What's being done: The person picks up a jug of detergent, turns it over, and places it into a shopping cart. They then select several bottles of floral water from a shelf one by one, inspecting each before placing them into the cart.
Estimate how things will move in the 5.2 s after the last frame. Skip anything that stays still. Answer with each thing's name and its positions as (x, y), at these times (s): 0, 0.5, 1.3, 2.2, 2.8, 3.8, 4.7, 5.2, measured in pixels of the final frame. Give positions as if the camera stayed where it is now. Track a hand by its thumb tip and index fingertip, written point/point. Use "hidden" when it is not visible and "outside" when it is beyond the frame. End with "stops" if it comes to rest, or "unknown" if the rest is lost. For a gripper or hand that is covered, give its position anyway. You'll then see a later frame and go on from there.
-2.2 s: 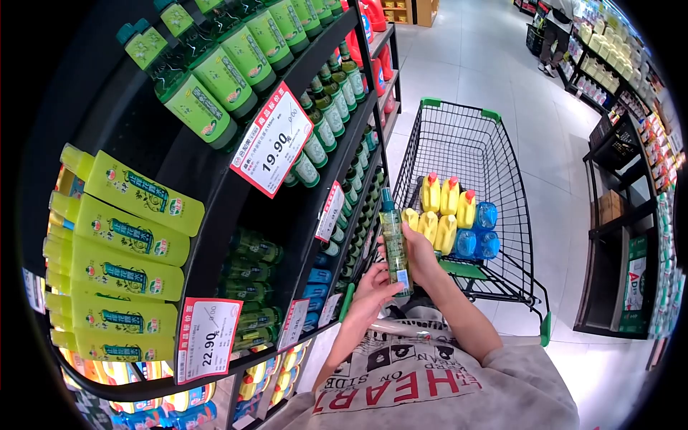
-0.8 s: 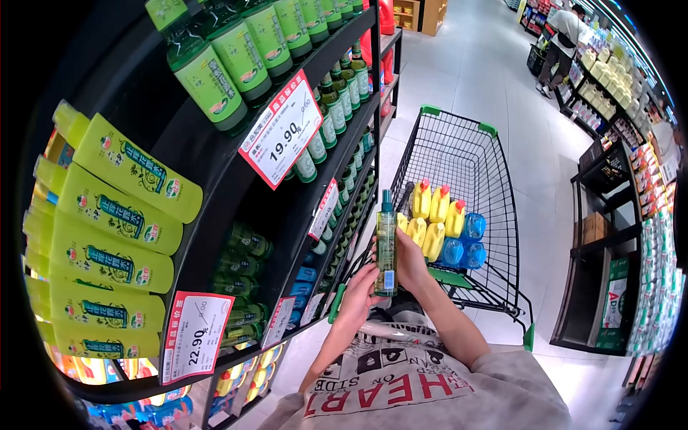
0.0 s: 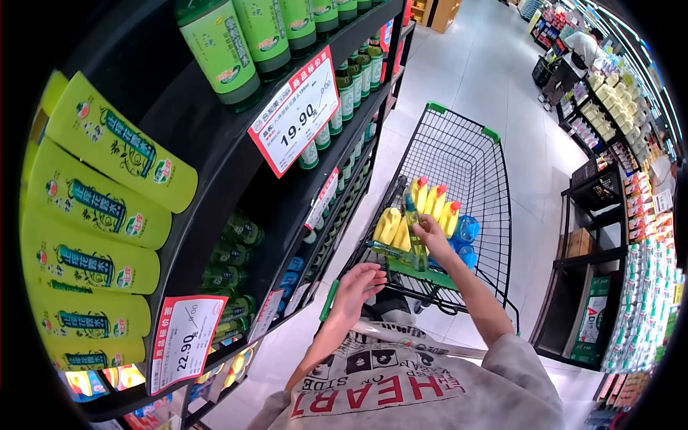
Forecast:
clear green spray bottle with teal cap: (415, 233) (385, 253) hidden hidden hidden hidden hidden hidden
clear green spray bottle with teal cap: hidden hidden hidden (265, 276) (375, 242) (378, 243) (386, 247) (385, 247)
left hand: (372, 272)/(378, 268) (372, 271)/(378, 268) (371, 268)/(378, 267) (375, 269)/(378, 265) (358, 260)/(381, 264) (363, 260)/(381, 265) (368, 267)/(379, 265) (369, 267)/(379, 264)
right hand: (414, 224)/(412, 219) (383, 261)/(382, 244) (328, 227)/(330, 221) (262, 289)/(262, 265) (390, 219)/(373, 220) (393, 220)/(372, 223) (406, 222)/(386, 225) (404, 223)/(383, 224)

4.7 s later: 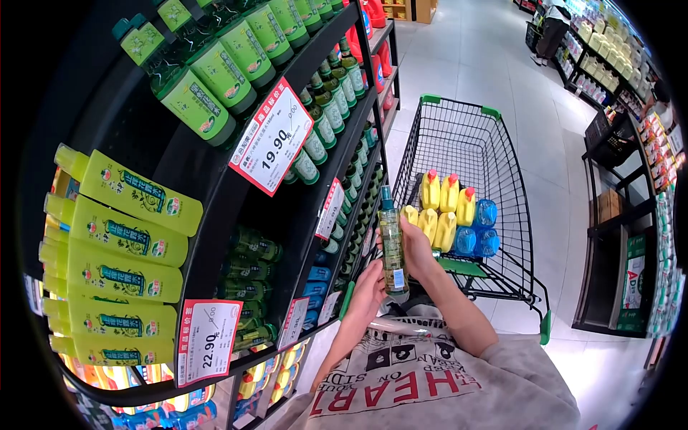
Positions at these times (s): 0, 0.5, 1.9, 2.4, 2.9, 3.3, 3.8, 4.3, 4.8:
clear green spray bottle with teal cap: (391, 243) (390, 244) (401, 251) (408, 252) (411, 240) stops
black wire shopping cart with green trim: (462, 209) (462, 209) (462, 209) (462, 209) (453, 201) (455, 195) (457, 180) (455, 155) (455, 155)
left hand: (377, 265)/(388, 261) (377, 265)/(387, 260) (382, 267)/(389, 263) (384, 268)/(391, 264) (384, 266)/(390, 263) (411, 279)/(411, 280) (412, 252)/(411, 249) (421, 228)/(417, 223) (419, 208)/(416, 198)
right hand: (404, 216)/(385, 222) (402, 217)/(382, 222) (402, 260)/(401, 244) (411, 252)/(406, 241) (440, 263)/(442, 247) (464, 292)/(457, 284) (466, 267)/(457, 260) (444, 201)/(442, 173) (297, 166)/(299, 146)

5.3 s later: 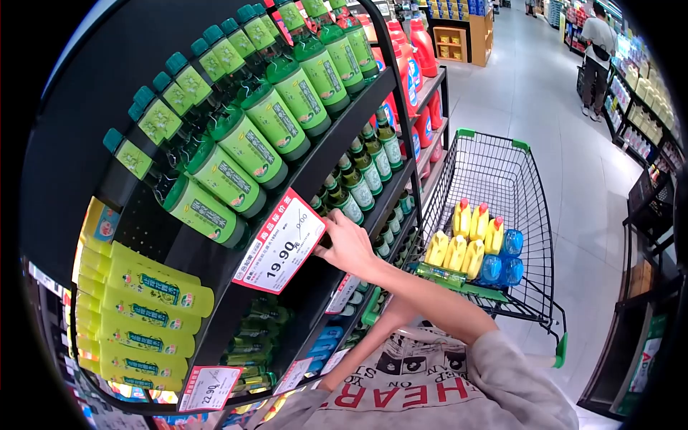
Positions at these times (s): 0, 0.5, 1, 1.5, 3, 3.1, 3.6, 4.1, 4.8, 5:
green glass floral water bottle: (325, 236) (400, 231) (437, 265) (431, 269) (445, 266) (448, 269) (444, 273) (445, 274) (440, 271) (484, 246)
left hand: (431, 297)/(435, 285) (417, 281)/(423, 281) (421, 269)/(443, 280) (415, 271)/(436, 288) (411, 268)/(432, 276) (412, 269)/(432, 275) (420, 276)/(444, 290) (423, 280)/(444, 291) (412, 279)/(438, 295) (423, 293)/(431, 295)
right hand: (316, 245)/(323, 225) (402, 218)/(413, 212) (437, 239)/(442, 246) (442, 238)/(432, 248) (451, 236)/(443, 242) (456, 234)/(446, 242) (457, 235)/(438, 246) (457, 236)/(438, 248) (457, 243)/(438, 250) (510, 225)/(491, 223)

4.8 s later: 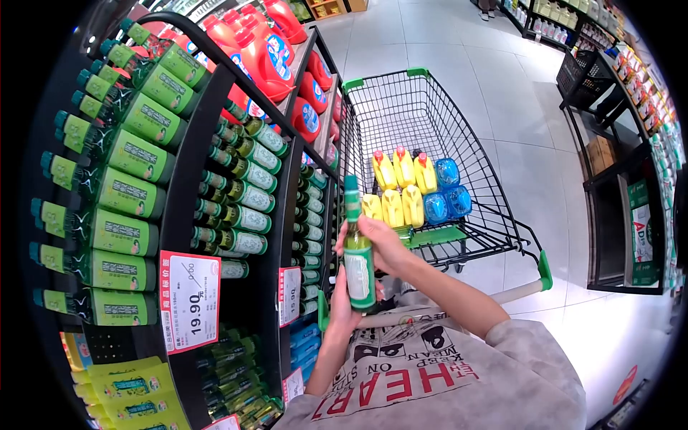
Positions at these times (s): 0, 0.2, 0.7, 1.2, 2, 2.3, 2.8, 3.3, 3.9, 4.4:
green glass floral water bottle: (357, 249) (386, 205) (442, 217) (448, 223) (444, 222) (444, 222) (447, 222) stops
green glass floral water bottle: (237, 241) (237, 241) (237, 241) (237, 241) (237, 241) (237, 241) (237, 241) (239, 231) (281, 222) (359, 234)
left hand: (337, 266)/(372, 270) (355, 275)/(367, 272) (374, 286)/(369, 272) (373, 287)/(368, 270) (371, 285)/(365, 269) (369, 284)/(362, 268) (364, 280)/(358, 265) (362, 281)/(356, 269) (361, 278)/(356, 262) (336, 260)/(367, 261)
right hand: (361, 213)/(344, 229) (413, 170)/(390, 176) (433, 226)/(434, 216) (436, 236)/(438, 227) (430, 235)/(436, 228) (428, 235)/(434, 226) (275, 217)/(276, 211) (217, 247)/(213, 228) (254, 189)/(265, 195) (338, 199)/(347, 210)

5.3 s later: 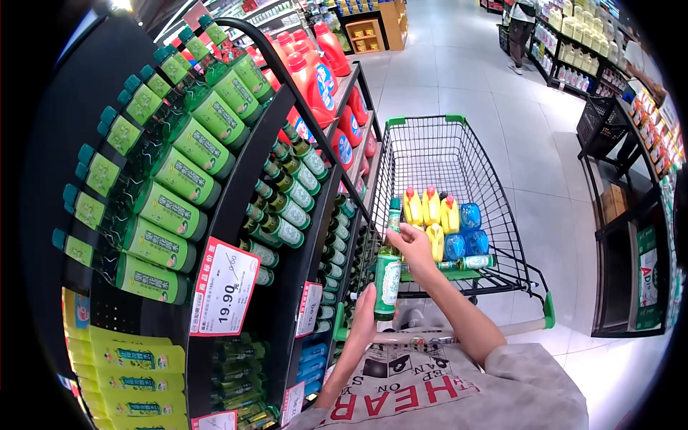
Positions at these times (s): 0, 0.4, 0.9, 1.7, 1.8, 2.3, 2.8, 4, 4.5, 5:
green glass floral water bottle: (389, 263) (388, 274) (388, 275) (426, 235) (437, 238) (467, 259) (465, 262) hidden hidden (473, 269)
green glass floral water bottle: (281, 228) (281, 228) (281, 228) (281, 228) (281, 228) (281, 228) (281, 228) (277, 234) (286, 219) (384, 260)
left hand: (369, 285)/(387, 288) (366, 285)/(393, 286) (369, 287)/(390, 288) (387, 305)/(388, 295) (396, 307)/(397, 298) (397, 311)/(395, 301) (399, 314)/(397, 304) (389, 310)/(386, 297) (389, 309)/(384, 297) (357, 280)/(388, 281)
right hand: (389, 232)/(387, 232) (397, 234)/(380, 233) (395, 237)/(376, 235) (418, 228)/(403, 212) (421, 239)/(411, 222) (453, 265)/(446, 257) (452, 264)/(449, 264) (254, 224)/(256, 206) (277, 211)/(292, 202) (373, 221)/(382, 226)

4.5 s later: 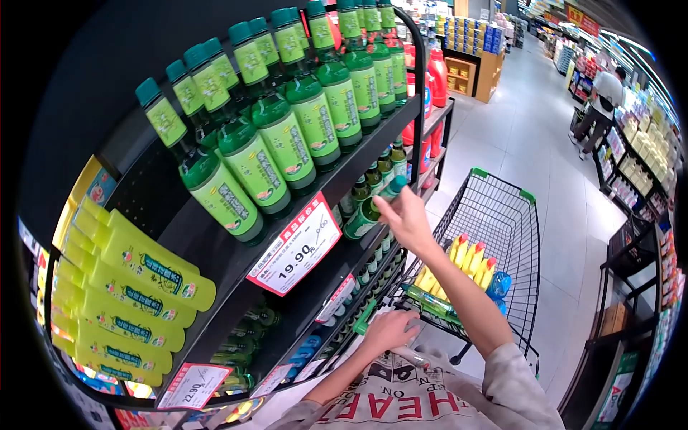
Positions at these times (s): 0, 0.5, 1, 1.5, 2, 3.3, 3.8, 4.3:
green glass floral water bottle: (372, 211) (430, 285) (427, 290) (429, 291) (429, 289) (423, 301) (427, 301) (470, 280)
left hand: (417, 328)/(416, 317) (404, 292)/(428, 304) (410, 292)/(426, 310) (410, 293)/(426, 312) (406, 291)/(426, 307) (413, 299)/(427, 314) (410, 305)/(424, 319) (415, 317)/(412, 314)
right hand: (377, 200)/(390, 199) (445, 247)/(449, 255) (444, 261)/(449, 269) (448, 263)/(451, 268) (453, 261)/(449, 260) unknown

